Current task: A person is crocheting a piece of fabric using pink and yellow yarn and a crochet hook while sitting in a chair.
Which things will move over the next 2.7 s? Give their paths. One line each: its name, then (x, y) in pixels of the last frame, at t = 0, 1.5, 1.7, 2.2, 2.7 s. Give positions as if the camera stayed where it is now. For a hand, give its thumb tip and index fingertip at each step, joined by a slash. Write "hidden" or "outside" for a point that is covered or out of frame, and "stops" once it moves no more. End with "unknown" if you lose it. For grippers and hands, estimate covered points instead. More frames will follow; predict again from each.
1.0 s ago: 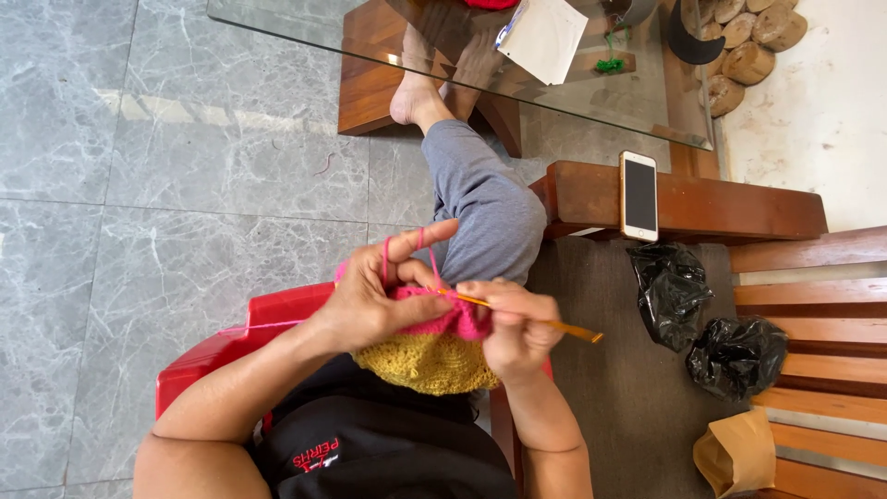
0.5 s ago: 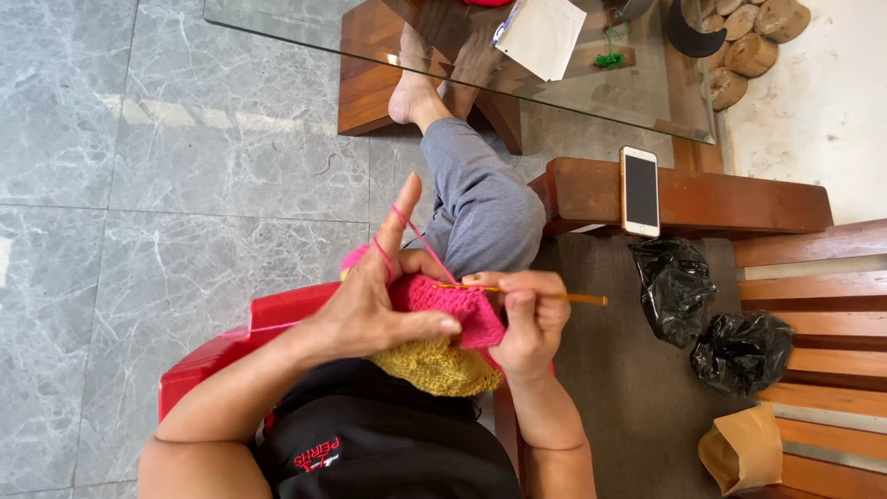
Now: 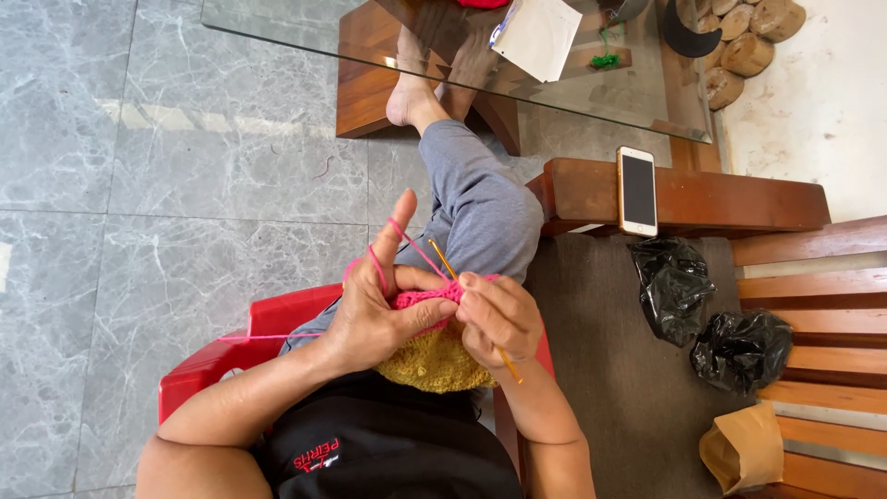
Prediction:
orange crochet hook: (475, 310) (527, 330) (528, 326) (522, 335) (483, 304)
left hand: (457, 312)/(407, 196) (426, 313)/(436, 216) (421, 303)/(438, 229) (425, 312)/(443, 234) (448, 302)/(433, 210)
right hand: (460, 308)/(460, 304) (527, 338)/(509, 319) (531, 334)/(514, 320) (519, 343)/(505, 328) (474, 305)/(463, 290)

